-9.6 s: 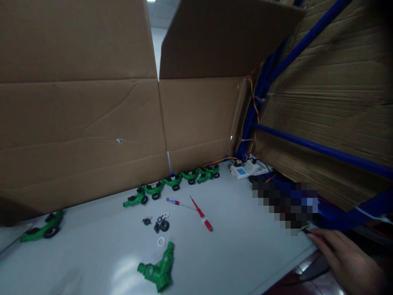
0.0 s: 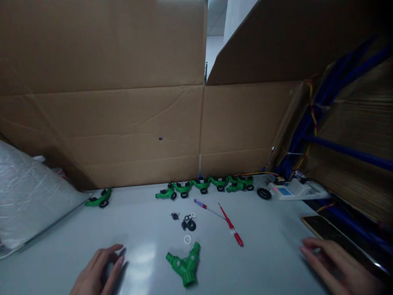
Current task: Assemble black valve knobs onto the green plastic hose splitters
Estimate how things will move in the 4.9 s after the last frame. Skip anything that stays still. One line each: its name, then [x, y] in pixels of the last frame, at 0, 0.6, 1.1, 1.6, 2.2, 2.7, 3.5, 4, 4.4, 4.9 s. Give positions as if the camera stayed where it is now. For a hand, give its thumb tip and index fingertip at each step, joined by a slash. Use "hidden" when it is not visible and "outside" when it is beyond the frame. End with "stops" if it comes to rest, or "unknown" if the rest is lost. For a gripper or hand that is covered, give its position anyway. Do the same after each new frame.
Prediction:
green Y-shaped hose splitter: [186, 266] [186, 266] [186, 266] [186, 266] [188, 268] [184, 264] [184, 258] [189, 259] [182, 249] [171, 224]
black valve knob: [184, 224] [184, 224] [184, 224] [184, 224] [184, 224] [184, 224] [184, 224] [189, 219] [192, 216] [197, 211]
black valve knob: [175, 216] [175, 216] [175, 216] [172, 225] [172, 227] [172, 227] [172, 227] [172, 227] hidden hidden

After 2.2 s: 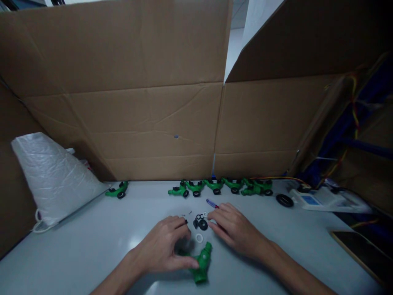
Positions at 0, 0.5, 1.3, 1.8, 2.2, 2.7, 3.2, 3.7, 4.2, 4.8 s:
green Y-shaped hose splitter: [200, 265] [196, 260] [195, 254] [201, 256] [195, 245] [184, 220] [189, 217] [194, 220] [195, 224] [195, 225]
black valve knob: [196, 224] [196, 224] [196, 224] [201, 219] [205, 216] [211, 211] [209, 217] [205, 221] stops
left hand: [200, 273]/[188, 246] [204, 287]/[194, 257] [178, 241]/[183, 237] [196, 269]/[195, 251] [193, 245]/[192, 237] [180, 212]/[181, 213] [186, 221]/[186, 211] [192, 227]/[189, 212] [196, 231]/[191, 215] [195, 232]/[190, 220]
right hand: [212, 225]/[210, 226] [205, 251]/[207, 250] [199, 232]/[193, 224] [202, 230]/[196, 227] [203, 228]/[201, 229] [211, 208]/[211, 208] [211, 214]/[209, 213] [207, 217]/[206, 218] [205, 221]/[205, 224] [205, 222]/[204, 224]

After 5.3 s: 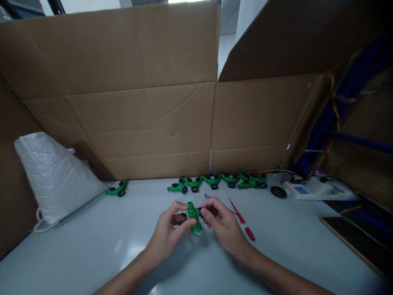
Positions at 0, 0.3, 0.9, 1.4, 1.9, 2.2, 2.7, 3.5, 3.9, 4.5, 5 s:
green Y-shaped hose splitter: [194, 217] [194, 218] [194, 218] [190, 214] [193, 220] [193, 223] [194, 241] [193, 232] [194, 235] [192, 232] [198, 226]
black valve knob: [201, 213] [201, 215] [201, 215] [196, 219] [198, 226] [199, 230] [200, 248] [202, 238] [204, 238] [201, 231] [200, 224]
left hand: [195, 223]/[188, 214] [195, 223]/[191, 216] [196, 221]/[193, 215] [194, 224]/[193, 208] [194, 235]/[194, 214] [195, 240]/[196, 217] [201, 258]/[202, 233] [196, 249]/[193, 227] [199, 244]/[196, 234] [198, 234]/[193, 229] [198, 228]/[195, 214]
right hand: [202, 210]/[203, 214] [201, 212]/[205, 217] [201, 212]/[206, 218] [200, 221]/[197, 201] [204, 229]/[195, 211] [204, 236]/[194, 212] [208, 256]/[195, 227] [205, 248]/[195, 227] [205, 246]/[207, 242] [205, 235]/[206, 237] [201, 221]/[204, 224]

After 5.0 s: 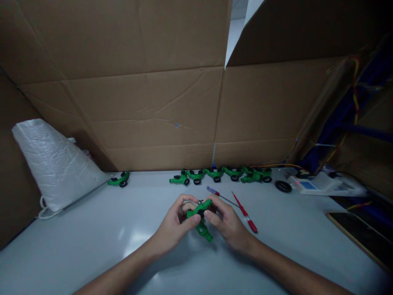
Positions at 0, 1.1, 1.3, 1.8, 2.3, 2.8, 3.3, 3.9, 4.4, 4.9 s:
green Y-shaped hose splitter: [200, 217] [191, 206] [190, 206] [193, 205] [193, 205] [208, 221] [210, 247] [207, 244] stops
black valve knob: [201, 215] [188, 200] [186, 198] [187, 197] [188, 197] [201, 217] [201, 242] [199, 238] stops
left hand: [200, 219]/[197, 205] [185, 197]/[188, 195] [185, 197]/[188, 194] [184, 194]/[186, 194] [183, 194]/[185, 194] [196, 221]/[192, 215] [200, 248]/[200, 239] [185, 206]/[187, 208] [184, 200]/[185, 202] [183, 199]/[184, 202]
right hand: [203, 213]/[205, 215] [204, 209]/[200, 206] [205, 209]/[201, 206] [209, 200]/[205, 197] [209, 200]/[204, 197] [211, 201]/[211, 207] [214, 230]/[217, 234] [211, 212]/[214, 218] [208, 204]/[209, 210] [208, 204]/[207, 207]

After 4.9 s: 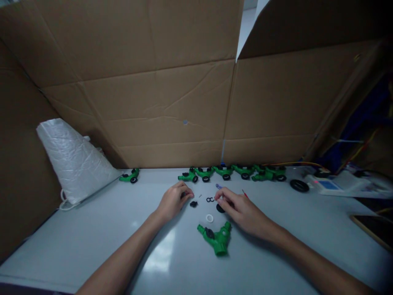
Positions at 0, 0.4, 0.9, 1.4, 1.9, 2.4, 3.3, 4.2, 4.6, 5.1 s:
small metal screw: [193, 196] [192, 196] [203, 199] [209, 206] [210, 208] [216, 204] [214, 221] [213, 228] [215, 226] hidden
left hand: [192, 196]/[193, 199] [192, 196]/[192, 199] [201, 201]/[201, 204] [206, 207]/[207, 210] [206, 213]/[209, 211] [209, 225]/[214, 211] [218, 242]/[217, 233] [219, 240]/[215, 232] [219, 242]/[216, 230] [217, 233]/[219, 228]
right hand: [218, 201]/[216, 204] [218, 203]/[216, 206] [215, 206]/[214, 208] [210, 209]/[211, 214] [210, 207]/[210, 210] [215, 203]/[217, 208] [216, 224]/[218, 226] [215, 232]/[220, 234] [215, 221]/[220, 226] [236, 187]/[235, 191]

